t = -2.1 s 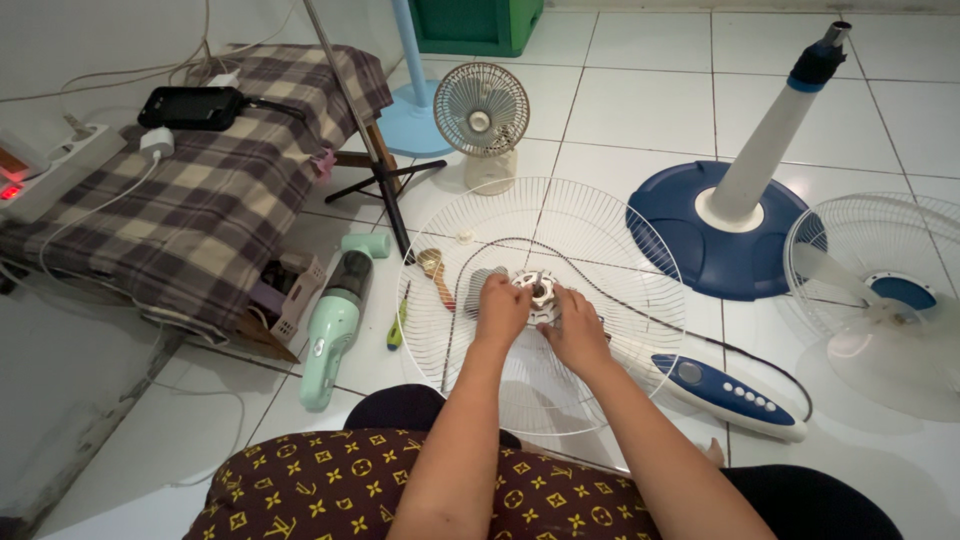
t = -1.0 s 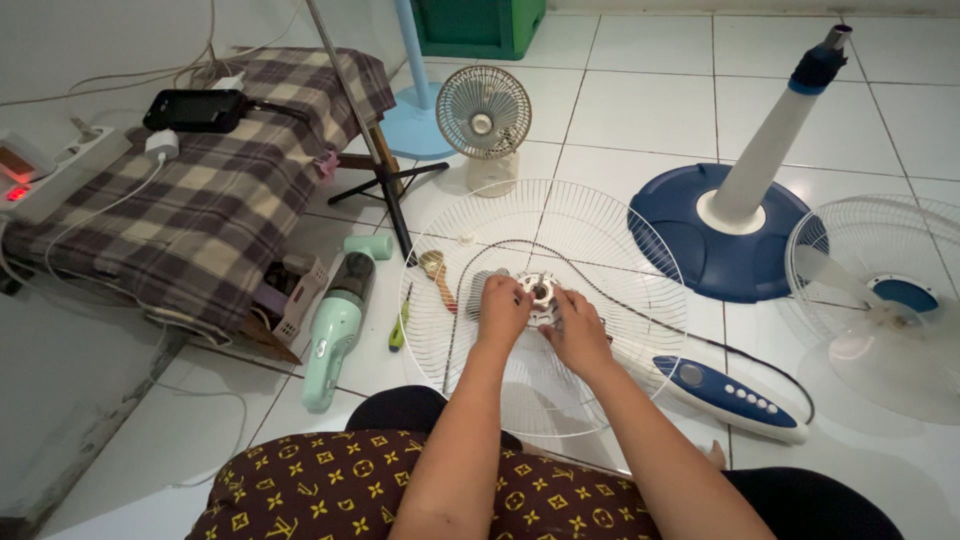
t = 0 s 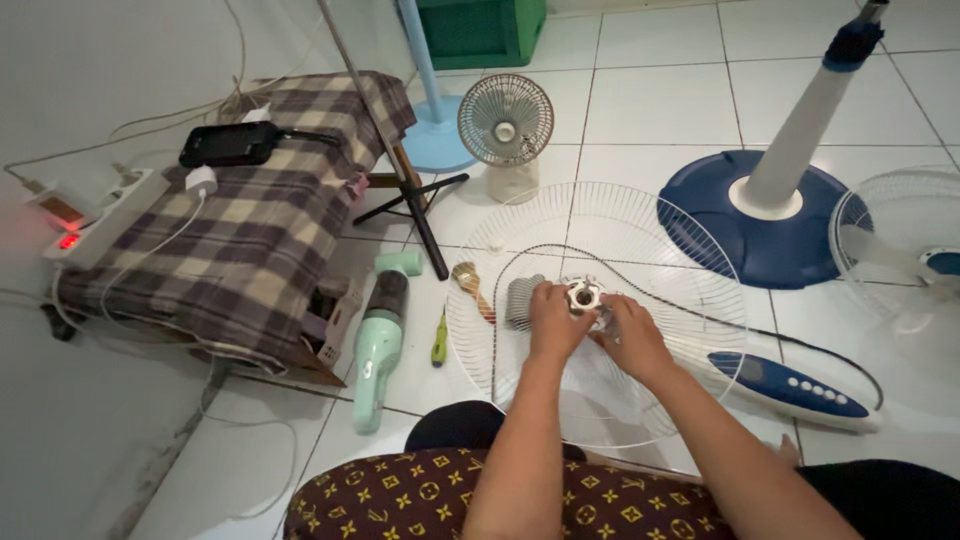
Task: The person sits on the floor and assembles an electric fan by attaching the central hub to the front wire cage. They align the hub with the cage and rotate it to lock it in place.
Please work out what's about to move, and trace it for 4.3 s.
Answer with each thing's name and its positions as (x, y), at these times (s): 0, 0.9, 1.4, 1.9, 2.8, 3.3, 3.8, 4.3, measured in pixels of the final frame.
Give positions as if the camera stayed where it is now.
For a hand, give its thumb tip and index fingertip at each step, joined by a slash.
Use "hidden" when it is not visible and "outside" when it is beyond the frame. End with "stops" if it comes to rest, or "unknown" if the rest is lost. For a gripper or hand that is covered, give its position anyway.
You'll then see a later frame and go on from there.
left hand: (591, 314)/(567, 290) (578, 311)/(575, 281) (593, 316)/(574, 289) (579, 309)/(571, 284) (580, 312)/(571, 288) (571, 309)/(575, 285) (583, 307)/(573, 289) (586, 312)/(570, 285)

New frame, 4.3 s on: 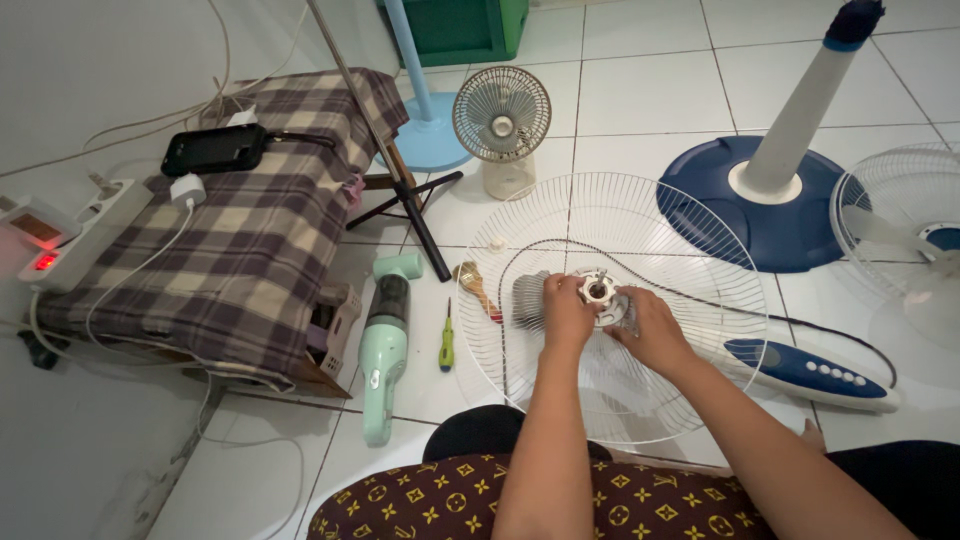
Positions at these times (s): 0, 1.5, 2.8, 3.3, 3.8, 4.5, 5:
left hand: (598, 307)/(581, 280) (603, 307)/(580, 281) (576, 291)/(575, 289) (605, 307)/(586, 279) (579, 299)/(572, 282) (580, 296)/(574, 297) (601, 307)/(582, 281)

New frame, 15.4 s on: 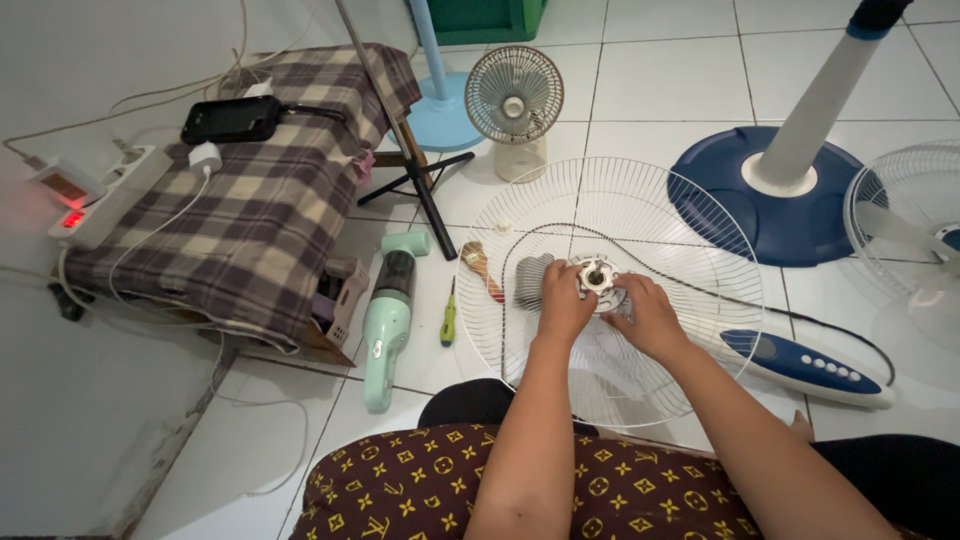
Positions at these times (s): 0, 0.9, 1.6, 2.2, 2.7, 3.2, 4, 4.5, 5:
right hand: (606, 318)/(618, 283) (607, 320)/(618, 278) (607, 319)/(617, 278) (606, 319)/(616, 293) (607, 316)/(621, 273) (607, 298)/(614, 273) (606, 295)/(614, 264) (605, 295)/(608, 265) (597, 296)/(616, 273)

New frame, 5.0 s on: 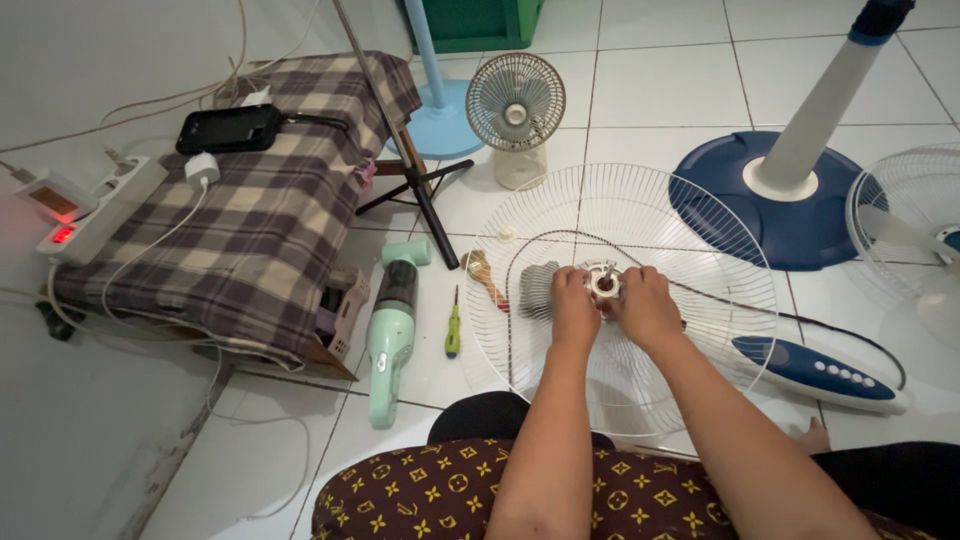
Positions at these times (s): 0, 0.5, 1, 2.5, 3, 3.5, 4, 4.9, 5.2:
left hand: (588, 296)/(585, 274) (606, 299)/(587, 278) (596, 300)/(592, 275) (590, 304)/(595, 273) (587, 299)/(588, 275) (588, 296)/(590, 275) (607, 301)/(588, 272) stops

